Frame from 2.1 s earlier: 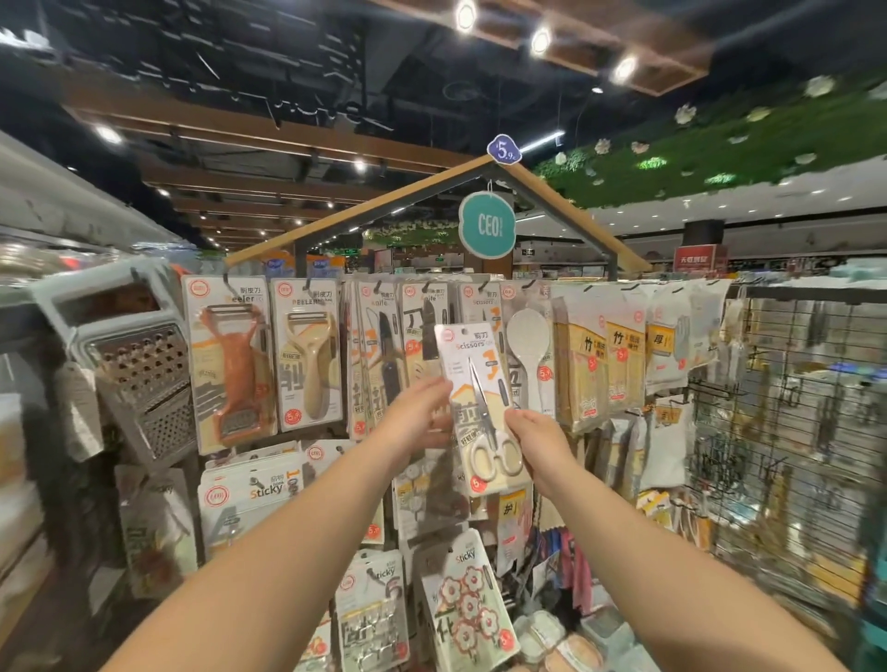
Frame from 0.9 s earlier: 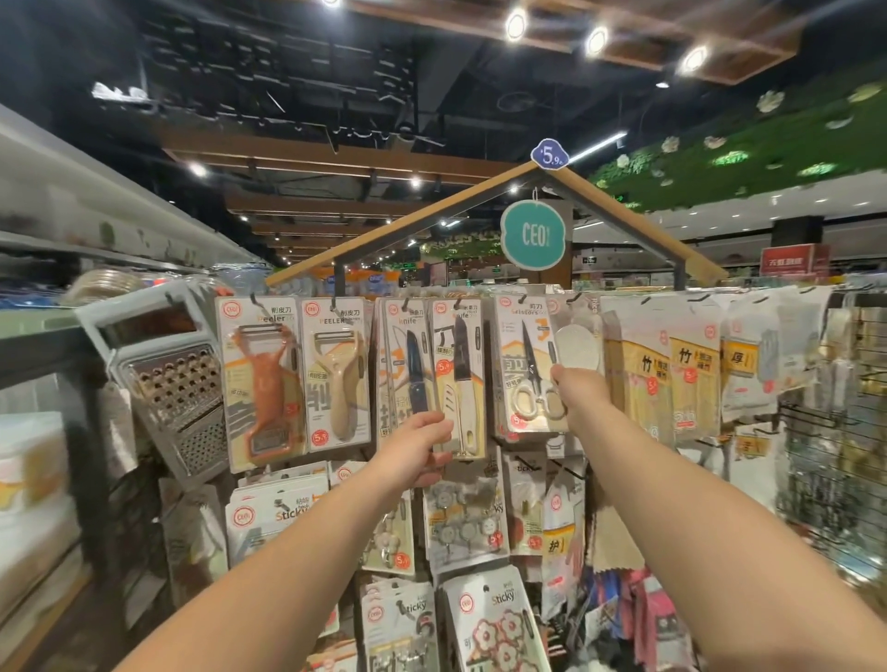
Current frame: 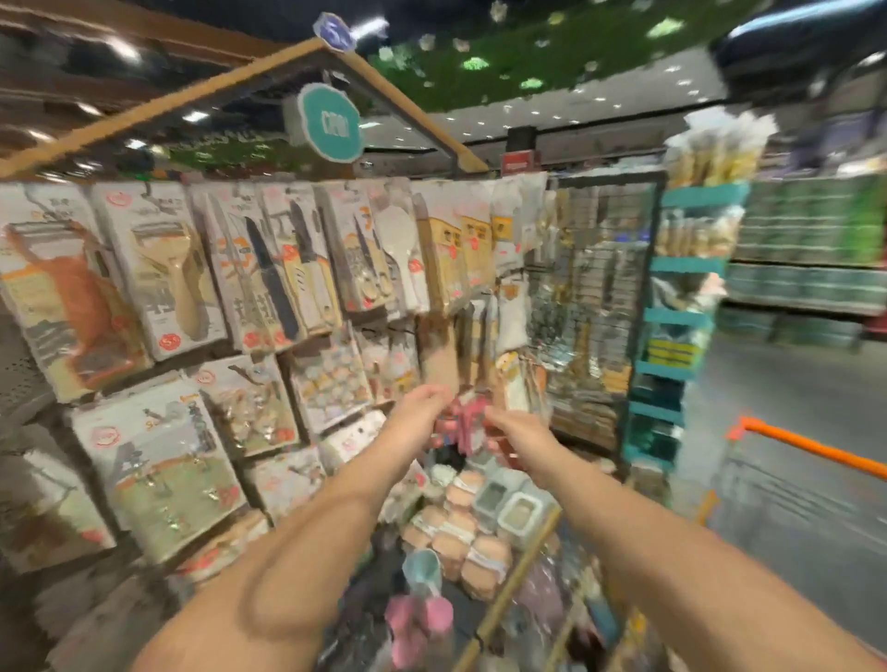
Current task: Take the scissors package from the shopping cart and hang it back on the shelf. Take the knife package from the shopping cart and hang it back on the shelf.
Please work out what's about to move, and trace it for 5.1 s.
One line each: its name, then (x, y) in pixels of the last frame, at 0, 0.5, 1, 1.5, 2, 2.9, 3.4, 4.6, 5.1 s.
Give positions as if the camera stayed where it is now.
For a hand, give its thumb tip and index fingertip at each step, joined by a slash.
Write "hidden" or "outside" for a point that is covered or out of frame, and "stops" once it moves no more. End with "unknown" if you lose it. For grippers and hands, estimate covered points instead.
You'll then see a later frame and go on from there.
scissors package: hidden outside outside outside outside outside outside (799, 642) (573, 521)
white-handled knife package: hidden hidden outside outside outside outside outside (722, 645) (493, 543)
left hand: (447, 393)/(455, 400) outside outside outside outside outside outside (732, 645)/(732, 650) (505, 571)/(512, 565)
right hand: (484, 413)/(483, 428) outside outside outside outside outside outside outside (598, 597)/(593, 580)

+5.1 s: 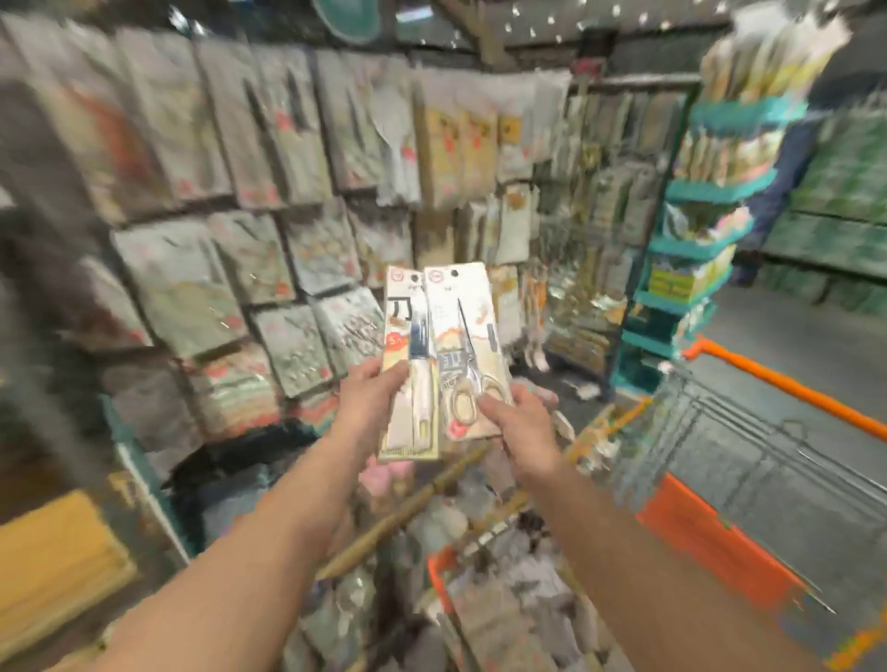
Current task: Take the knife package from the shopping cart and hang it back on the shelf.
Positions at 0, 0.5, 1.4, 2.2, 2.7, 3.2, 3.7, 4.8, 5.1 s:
scissors package: (467, 349) (339, 233) (356, 96) (349, 112) (346, 102) (346, 102) (346, 102) hidden hidden
white-handled knife package: (410, 363) (290, 230) (281, 135) (274, 151) (286, 144) (307, 124) (305, 130) hidden hidden
left hand: (407, 373)/(413, 369) (286, 223)/(288, 225) (273, 115)/(279, 122) (264, 142)/(270, 142) (268, 123)/(278, 133) (244, 123)/(251, 132) (247, 138)/(250, 147) (586, 484)/(576, 483) (637, 585)/(636, 591)
right hand: (476, 404)/(476, 393) (342, 271)/(361, 274) (369, 124)/(375, 127) (358, 145)/(369, 156) (300, 170)/(291, 174) (313, 137)/(319, 148) (316, 142)/(330, 149) (649, 517)/(648, 528) (694, 616)/(697, 632)

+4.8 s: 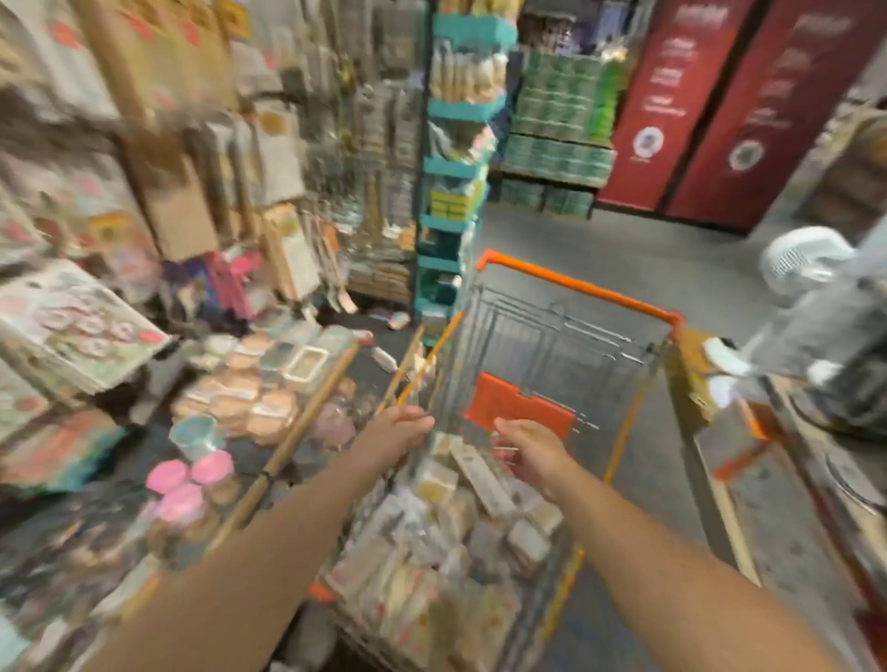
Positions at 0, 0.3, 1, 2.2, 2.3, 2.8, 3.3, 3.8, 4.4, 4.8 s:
scissors package: (482, 478) (482, 478) (479, 471) (418, 509) (392, 551) (408, 572) (432, 554) (441, 546) (449, 524) (439, 545)
dark-handled knife package: hidden hidden hidden hidden hidden hidden hidden (429, 463) (459, 500) (447, 521)
left hand: (436, 419)/(424, 420) (492, 483)/(493, 488) (483, 514)/(484, 523) (419, 502)/(412, 503) (400, 541)/(392, 547) (411, 559)/(398, 563) (434, 542)/(425, 561) (438, 526)/(422, 544) (447, 479)/(438, 515) (449, 518)/(437, 529)
right hand: (493, 424)/(495, 434) (535, 483)/(539, 495) (477, 486)/(497, 495) (463, 488)/(452, 523) (458, 502)/(454, 538) (474, 519)/(477, 535) (435, 449)/(440, 456) (436, 456)/(434, 466) (469, 497)/(475, 511) (437, 473)/(451, 486)

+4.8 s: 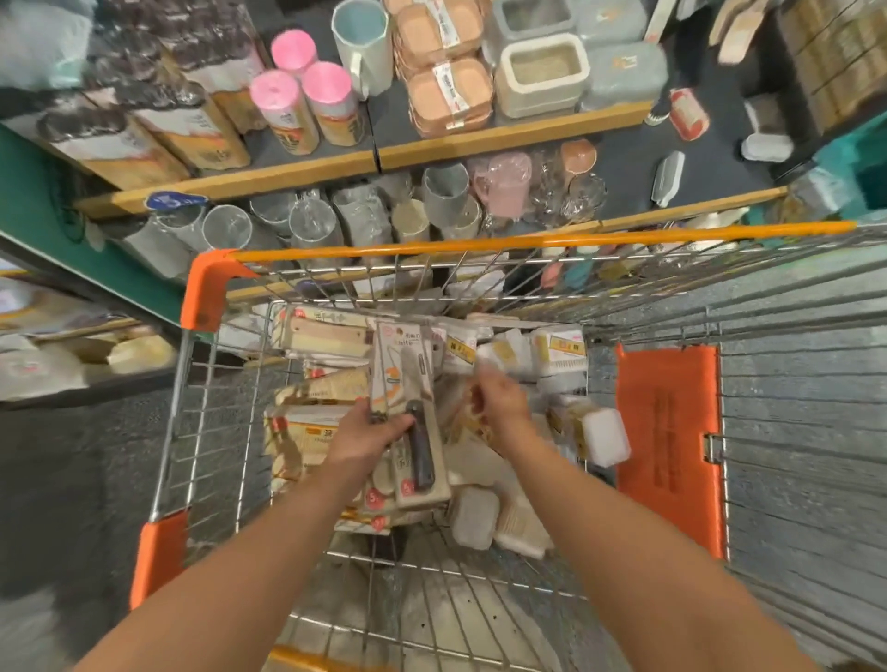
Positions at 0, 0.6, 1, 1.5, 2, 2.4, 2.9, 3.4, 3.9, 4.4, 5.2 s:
scissors package: (381, 416) (376, 411) (351, 429) outside hidden hidden hidden hidden hidden hidden hidden
dark-handled knife package: (413, 413) (403, 394) (377, 438) outside hidden hidden hidden hidden hidden hidden hidden
beige-handled knife package: hidden (486, 322) (489, 382) (196, 596) hidden hidden hidden hidden hidden hidden hidden
left hand: (414, 414)/(399, 403) (406, 412)/(394, 397) (389, 439)/(376, 418) (100, 594)/(105, 530) outside unknown
right hand: (477, 364)/(467, 393) (490, 328)/(485, 330) (472, 413)/(469, 412) (292, 578)/(268, 592) outside unknown

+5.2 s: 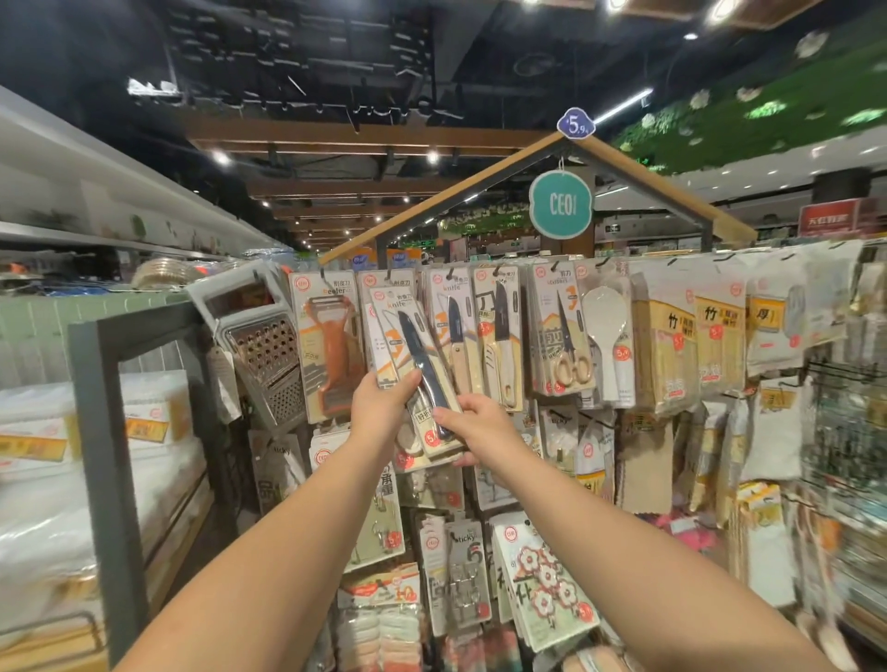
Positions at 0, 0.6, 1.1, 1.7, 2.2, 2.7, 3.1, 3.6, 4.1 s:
scissors package: (389, 388) (400, 381) (407, 382) (446, 374) (567, 330) (566, 313) (569, 323) (557, 329) (557, 329)
dark-handled knife package: (421, 370) (468, 340) (461, 337) stops
left hand: (416, 373)/(407, 368) (401, 366)/(391, 358) (408, 369)/(401, 360) (451, 365)/(446, 361) (548, 336)/(533, 340) (549, 357)/(547, 366) (532, 358)/(530, 365) (533, 372)/(534, 378) outside
right hand: (432, 408)/(439, 408) (479, 371)/(493, 364) (469, 368)/(489, 366) (465, 412)/(461, 413) (580, 358)/(576, 354) (583, 333)/(591, 331) (593, 351)/(601, 351) (582, 375)/(591, 396) outside

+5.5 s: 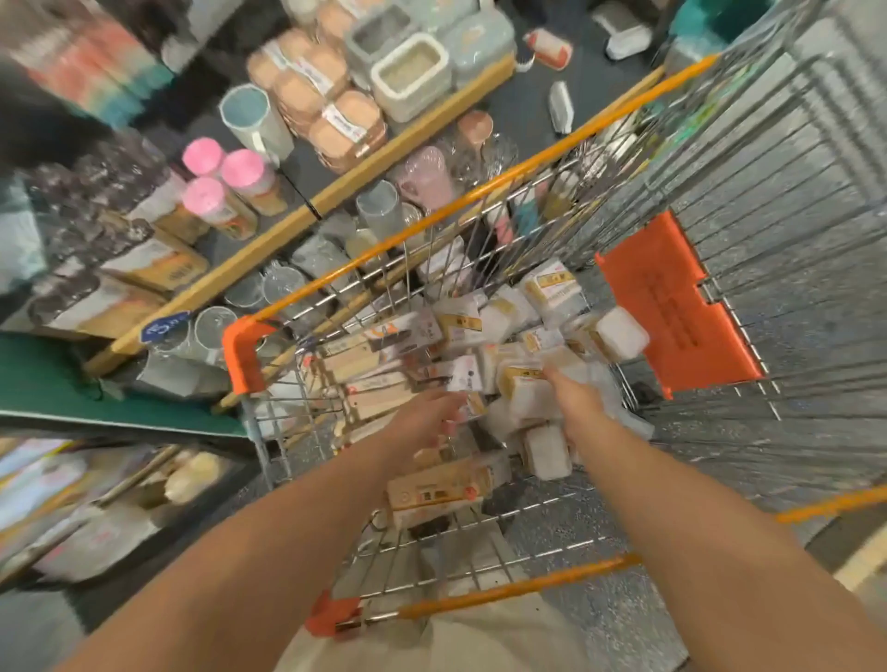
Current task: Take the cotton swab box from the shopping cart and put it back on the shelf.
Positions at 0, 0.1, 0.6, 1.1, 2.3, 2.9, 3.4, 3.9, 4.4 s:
cotton swab box: (527, 391) (525, 389) (517, 386) (522, 380) (310, 363) outside hidden hidden hidden
cotton swab box: (610, 335) (610, 335) (610, 335) (612, 331) (429, 351) outside hidden hidden hidden
left hand: (465, 393)/(463, 403) (476, 395)/(474, 406) (502, 357)/(500, 372) (514, 362)/(507, 357) (287, 353)/(290, 338) unknown
right hand: (536, 362)/(563, 389) (534, 357)/(561, 392) (520, 372)/(517, 373) (602, 330)/(648, 329) (434, 349)/(432, 304) outside unknown

